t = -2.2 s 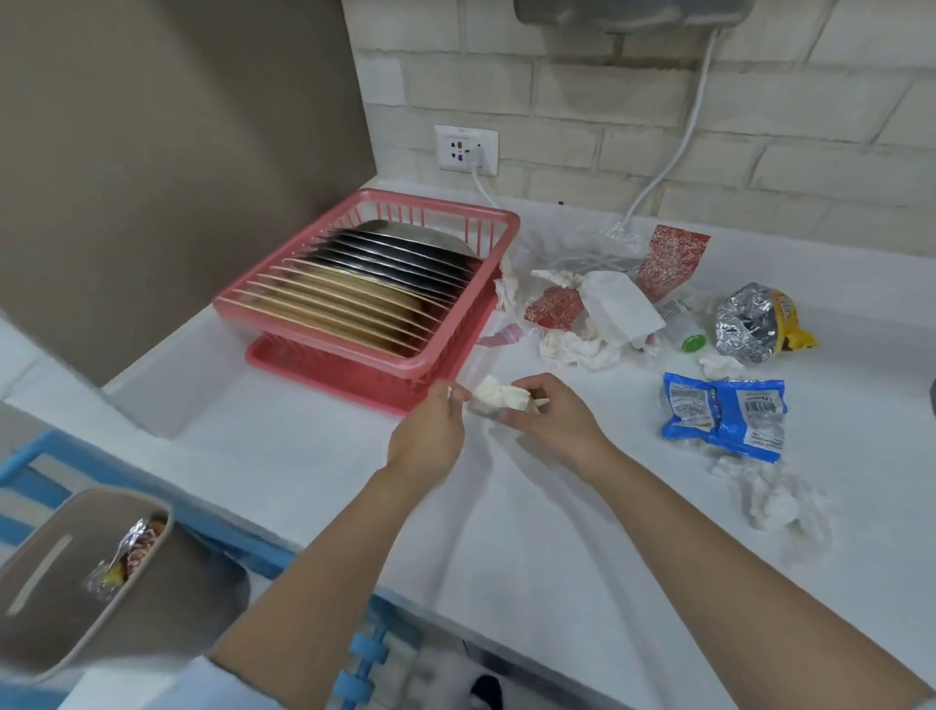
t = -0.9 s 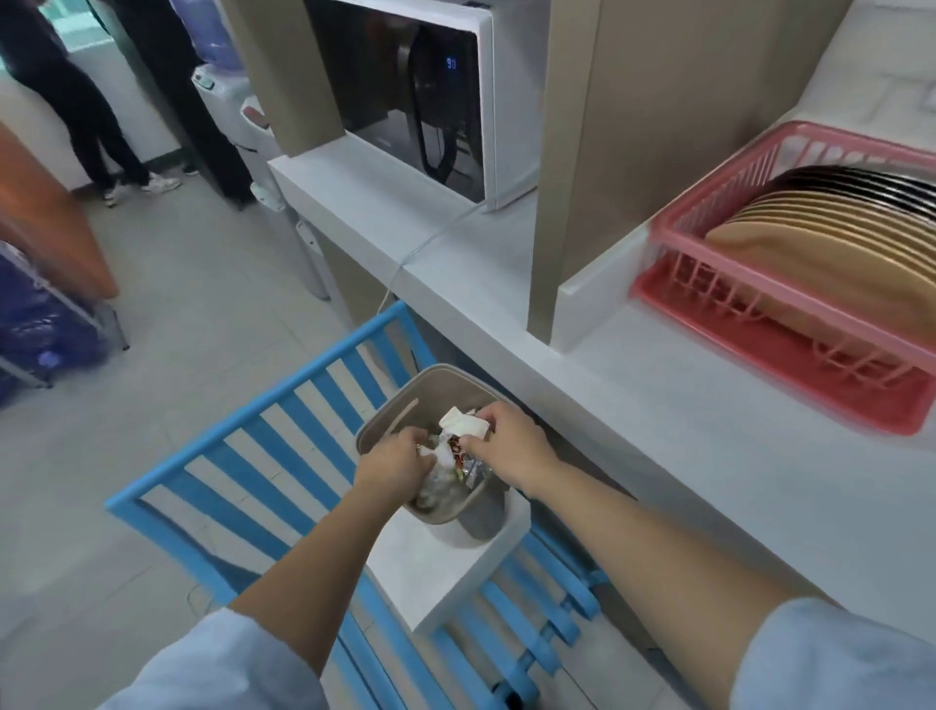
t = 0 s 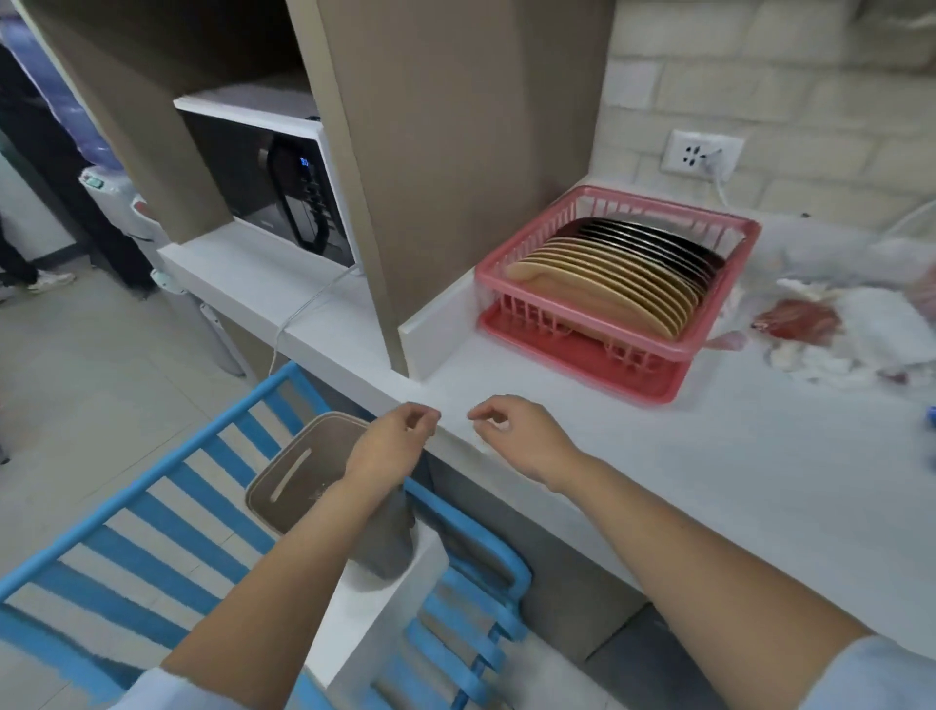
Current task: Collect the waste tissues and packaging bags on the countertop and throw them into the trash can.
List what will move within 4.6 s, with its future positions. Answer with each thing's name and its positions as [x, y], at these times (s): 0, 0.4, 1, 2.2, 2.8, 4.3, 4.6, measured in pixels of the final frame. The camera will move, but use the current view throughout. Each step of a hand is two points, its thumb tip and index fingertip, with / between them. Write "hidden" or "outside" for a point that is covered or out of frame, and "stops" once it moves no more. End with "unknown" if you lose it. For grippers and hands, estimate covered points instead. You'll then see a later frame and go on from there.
blue snack bag: [930, 417] [930, 417] [930, 417] [911, 372] [722, 429] [350, 495] [356, 492]
small white tissue scrap: hidden hidden hidden outside [845, 479] [364, 461] hidden
left hand: [435, 408]/[437, 411] [661, 417]/[657, 421] [932, 487]/outside [933, 363]/[909, 361] [711, 396]/[714, 410] [319, 478]/[324, 462] [335, 451]/[340, 445]
right hand: [477, 420]/[467, 416] [700, 434]/[684, 424] outside outside [797, 459]/[825, 483] [355, 465]/[359, 451] [388, 453]/[383, 448]

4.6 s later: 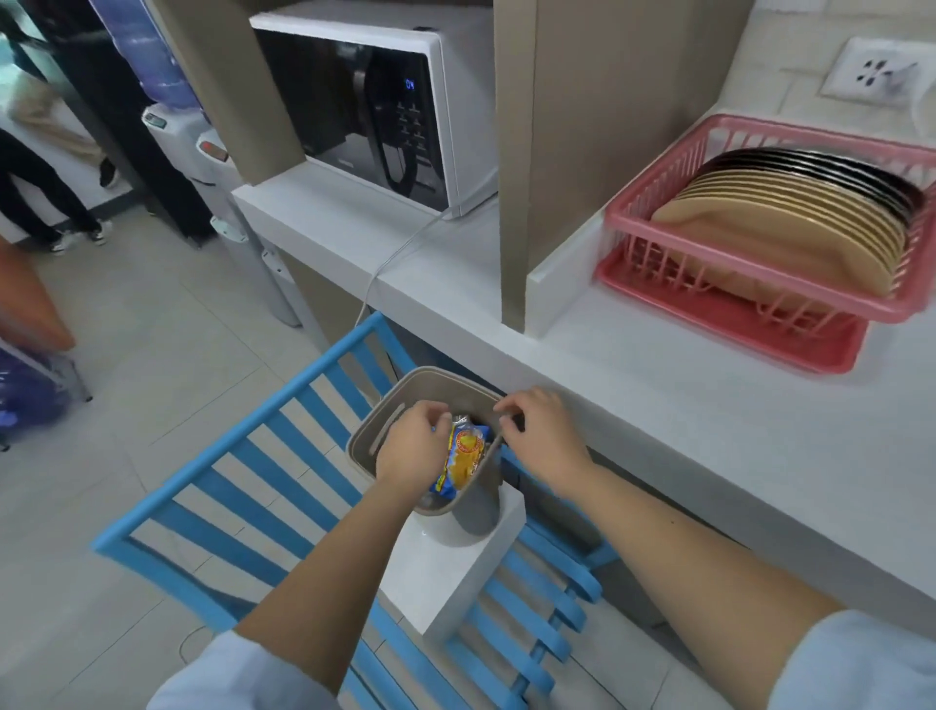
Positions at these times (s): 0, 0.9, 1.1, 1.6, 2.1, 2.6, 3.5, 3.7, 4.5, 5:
crumpled white tissue: outside outside outside outside outside outside [839, 406] [668, 396] [466, 457] hidden
crumpled white tissue: outside outside outside outside outside outside [722, 391] [567, 389] [434, 480] [434, 480]
left hand: [444, 410]/[446, 404] outside outside outside outside outside [725, 404]/[721, 375] [572, 394]/[560, 371] [426, 434]/[420, 422] [587, 370]/[602, 381]
right hand: [504, 415]/[496, 410] outside outside outside outside outside [806, 424]/[799, 404] [663, 417]/[660, 421] [480, 434]/[475, 403] [638, 380]/[621, 373]

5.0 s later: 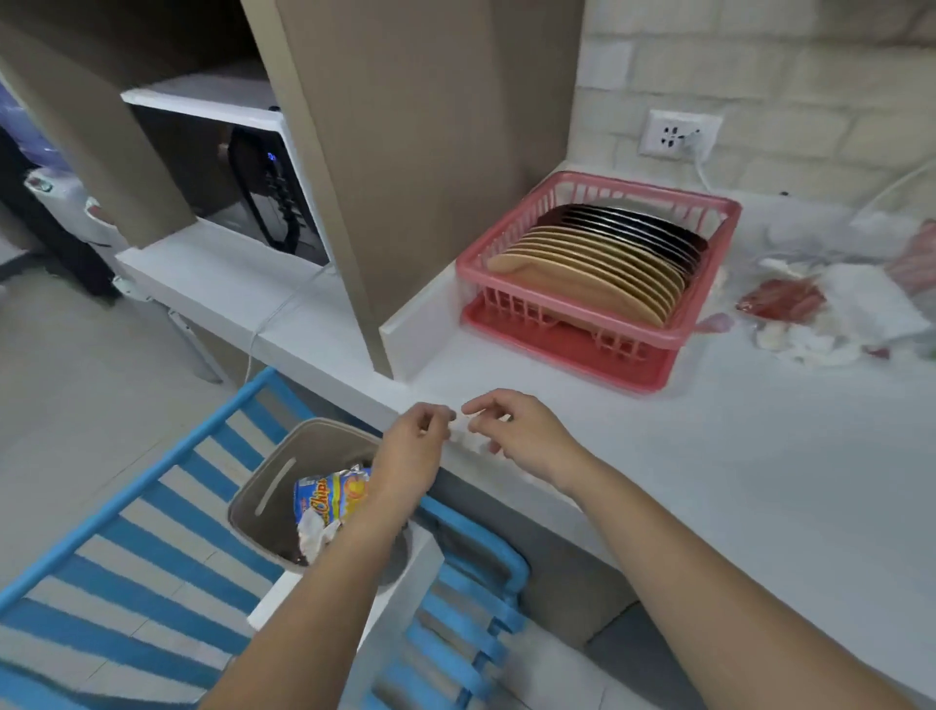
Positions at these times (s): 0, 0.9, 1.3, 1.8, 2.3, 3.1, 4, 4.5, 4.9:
crumpled white tissue: hidden hidden outside outside outside [756, 441] [357, 451] [351, 521] hidden
crumpled white tissue: outside outside outside outside outside [699, 435] [284, 459] [334, 533] hidden
left hand: [442, 411]/[455, 419] [935, 481]/outside outside outside outside [699, 393]/[699, 414] [295, 458]/[283, 446] [283, 480]/[272, 469] [324, 427]/[330, 434]
right hand: [475, 417]/[462, 412] outside outside outside outside [737, 451]/[746, 452] [347, 460]/[340, 440] [322, 449]/[311, 432] [369, 429]/[356, 431]

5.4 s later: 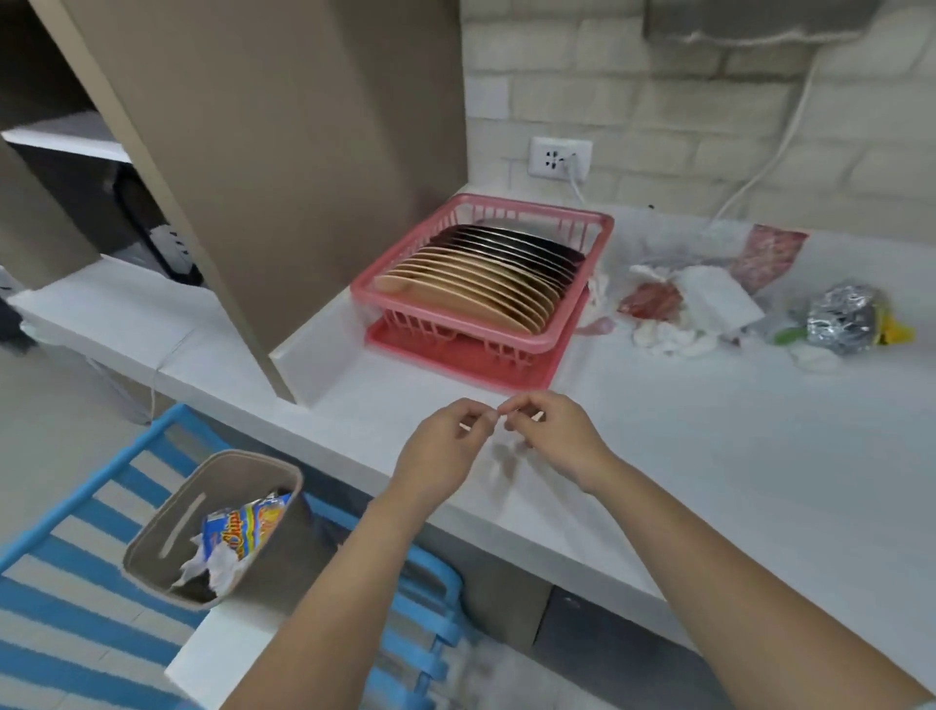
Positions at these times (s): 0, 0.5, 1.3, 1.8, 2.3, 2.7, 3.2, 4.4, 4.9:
flat white paper napkin: [717, 299] [717, 299] [707, 292] [715, 289] [726, 241] [704, 312] [634, 267] hidden [671, 264]
red and clear plastic wrapper: [651, 300] [651, 300] [651, 300] [651, 300] [651, 300] [651, 300] [667, 304] [679, 236] [708, 217]
left hand: [492, 411]/[496, 419] [658, 385]/[660, 390] [680, 305]/[689, 304] [682, 289]/[683, 277] [695, 258]/[698, 256] [714, 280]/[730, 291] [651, 260]/[670, 275] [644, 247]/[659, 231] [717, 200]/[706, 197]
right hand: [510, 416]/[497, 413] [715, 397]/[697, 391] [690, 318]/[734, 259] [721, 292]/[724, 287] [754, 231]/[750, 215] [706, 311]/[694, 308] [698, 320]/[704, 282] [726, 240]/[722, 208] [737, 241]/[725, 210]

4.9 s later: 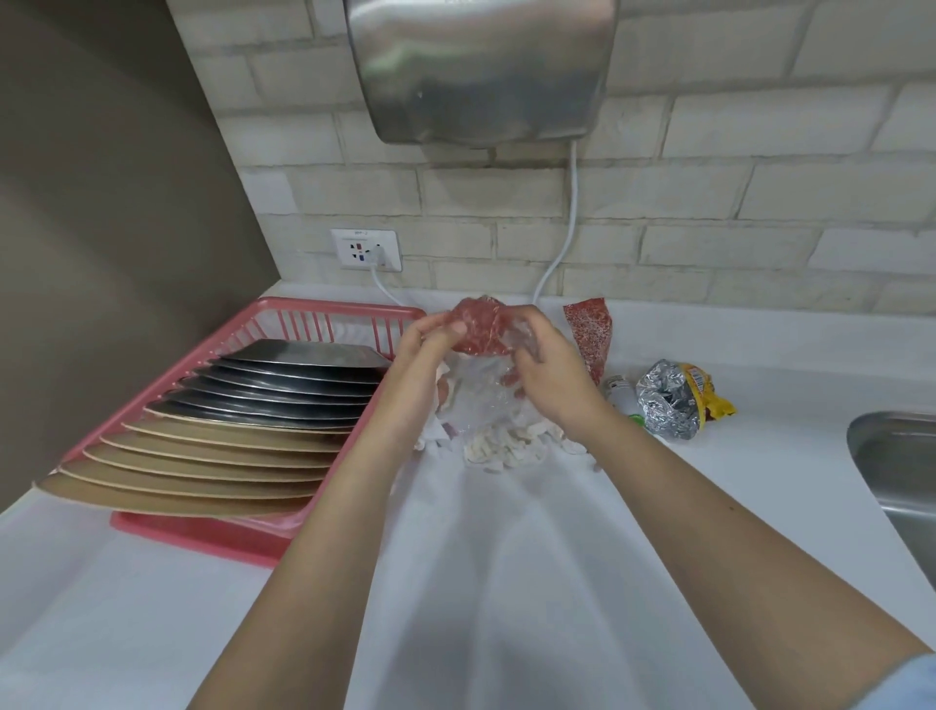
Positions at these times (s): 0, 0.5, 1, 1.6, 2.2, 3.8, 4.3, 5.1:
flat white paper napkin: [439, 395] [411, 414] [380, 489] outside hidden hidden hidden hidden
red and clear plastic wrapper: [481, 326] [456, 430] [444, 510] outside outside outside outside outside
left hand: [464, 322]/[461, 314] [445, 387]/[457, 390] [413, 450]/[438, 462] [107, 655]/[145, 697] outside outside outside [386, 652]/[395, 611]
right hand: [519, 348]/[497, 317] [474, 425]/[470, 382] [416, 494]/[429, 424] [133, 641]/[161, 625] outside outside outside [458, 670]/[450, 618]

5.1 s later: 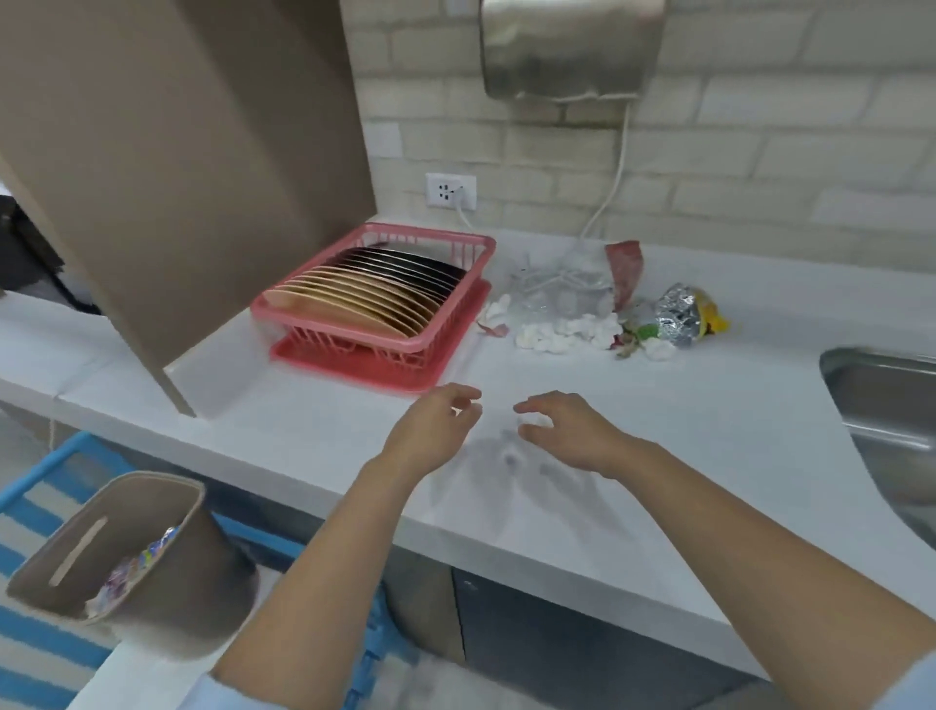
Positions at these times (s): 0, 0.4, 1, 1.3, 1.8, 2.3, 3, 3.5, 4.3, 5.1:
crumpled white tissue: [538, 338] [538, 338] [538, 338] [536, 343] [570, 338] [542, 335] [346, 400] [142, 484] hidden hidden
crumpled white tissue: [573, 334] [573, 334] [573, 334] [570, 358] [614, 335] [599, 341] [429, 394] [209, 449] [171, 527] hidden
left hand: [477, 402]/[480, 391] [540, 368]/[544, 360] [537, 347]/[539, 315] [539, 345]/[542, 335] [581, 344]/[563, 332] [544, 346]/[545, 327] [345, 383]/[352, 392] [113, 479]/[120, 487] [114, 519]/[123, 528] [283, 352]/[288, 364]
right hand: [518, 424]/[512, 406] [586, 384]/[577, 376] [559, 354]/[561, 328] [577, 360]/[570, 350] [621, 331]/[608, 335] [585, 344]/[581, 324] [428, 392]/[412, 392] [212, 452]/[203, 445] [170, 506]/[151, 491] [323, 384]/[310, 384]

